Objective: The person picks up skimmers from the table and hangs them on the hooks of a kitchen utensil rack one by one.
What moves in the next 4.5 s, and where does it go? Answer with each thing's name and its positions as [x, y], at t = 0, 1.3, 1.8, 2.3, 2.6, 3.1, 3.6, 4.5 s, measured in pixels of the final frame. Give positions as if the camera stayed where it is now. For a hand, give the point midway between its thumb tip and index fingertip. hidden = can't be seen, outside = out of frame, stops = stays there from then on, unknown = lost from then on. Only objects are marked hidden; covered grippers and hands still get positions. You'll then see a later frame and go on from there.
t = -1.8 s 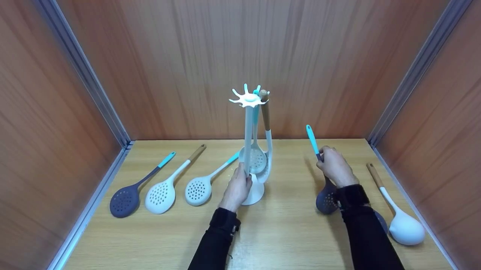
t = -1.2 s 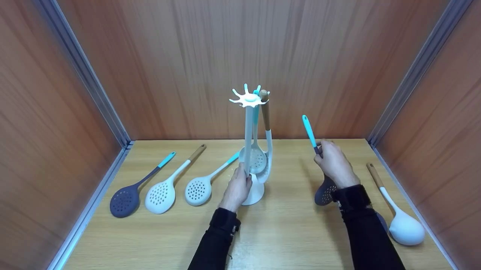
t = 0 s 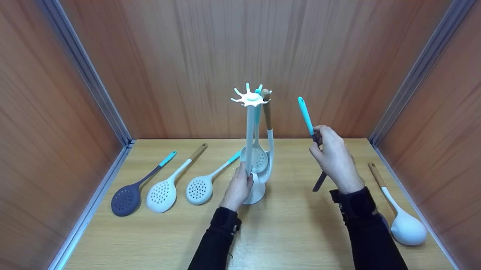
dark skimmer with turquoise handle: [318, 141] [308, 136] [300, 139] [296, 140] [293, 141] [291, 141] [287, 143] [279, 144]
right hand: [310, 136] [301, 131] [291, 134] [287, 135] [285, 136] [283, 137] [279, 140] [272, 142]

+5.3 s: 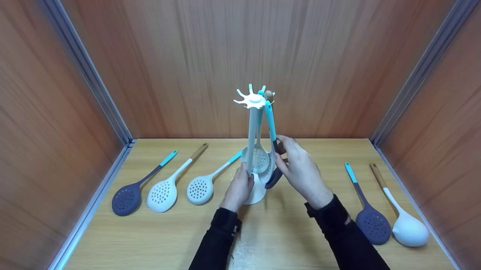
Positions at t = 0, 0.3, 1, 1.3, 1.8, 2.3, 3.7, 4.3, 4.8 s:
right hand: [272, 146] [272, 147] [275, 154] [277, 155] [279, 158] [279, 158] [301, 155] [314, 159] [325, 165]

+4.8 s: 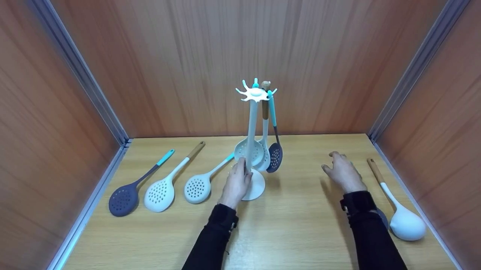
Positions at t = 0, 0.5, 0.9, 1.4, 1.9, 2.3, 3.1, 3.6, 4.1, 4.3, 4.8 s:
dark flat skimmer with turquoise handle: [380, 214] [380, 214] [380, 214] [364, 201] [360, 200] [353, 196] [342, 194] [338, 187] [333, 177] [331, 173] [322, 164]
right hand: [323, 161] [334, 165] [338, 167] [341, 172] [342, 179] [335, 180] [331, 183] [325, 175] [324, 166] [323, 163] [319, 154]

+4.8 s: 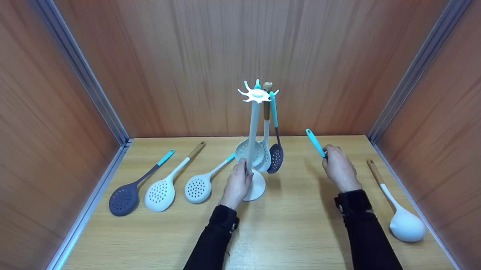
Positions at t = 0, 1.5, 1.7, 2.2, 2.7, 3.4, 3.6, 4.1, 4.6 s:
dark flat skimmer with turquoise handle: [332, 167] [320, 148] [318, 147] [311, 145] [302, 145] [290, 144] [289, 143] stops
right hand: [320, 155] [311, 139] [310, 138] [305, 136] [294, 136] [281, 134] [280, 133] stops

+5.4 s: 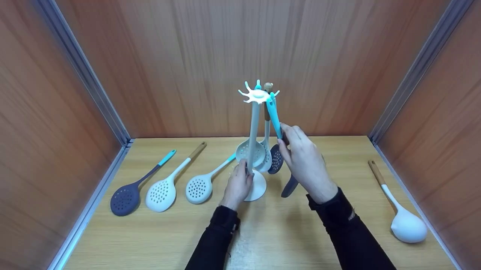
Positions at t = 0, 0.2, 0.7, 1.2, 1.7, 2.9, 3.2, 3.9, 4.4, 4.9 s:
dark flat skimmer with turquoise handle: [284, 144] [283, 144] [278, 145] [273, 145] stops
right hand: [276, 133] [275, 134] [272, 136] [271, 136] [276, 137] [310, 141] [318, 142] [331, 146] [339, 150] [347, 155]

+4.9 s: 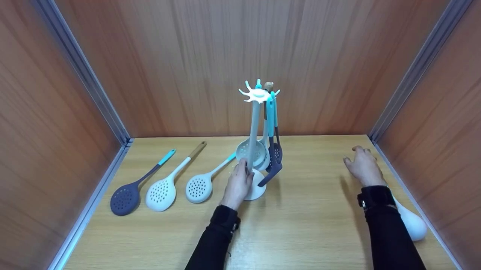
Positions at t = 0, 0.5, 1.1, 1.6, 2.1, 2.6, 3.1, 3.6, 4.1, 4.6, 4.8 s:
white ladle with wooden handle: [396, 202] [396, 202] [396, 202] [413, 214] [411, 214] [392, 199] [388, 199] [385, 199] [383, 197] [376, 183] [373, 178]
right hand: [347, 154] [355, 158] [361, 164] [363, 166] [358, 167] [355, 168] [356, 179] [355, 180] [352, 176] [342, 161] [339, 156]

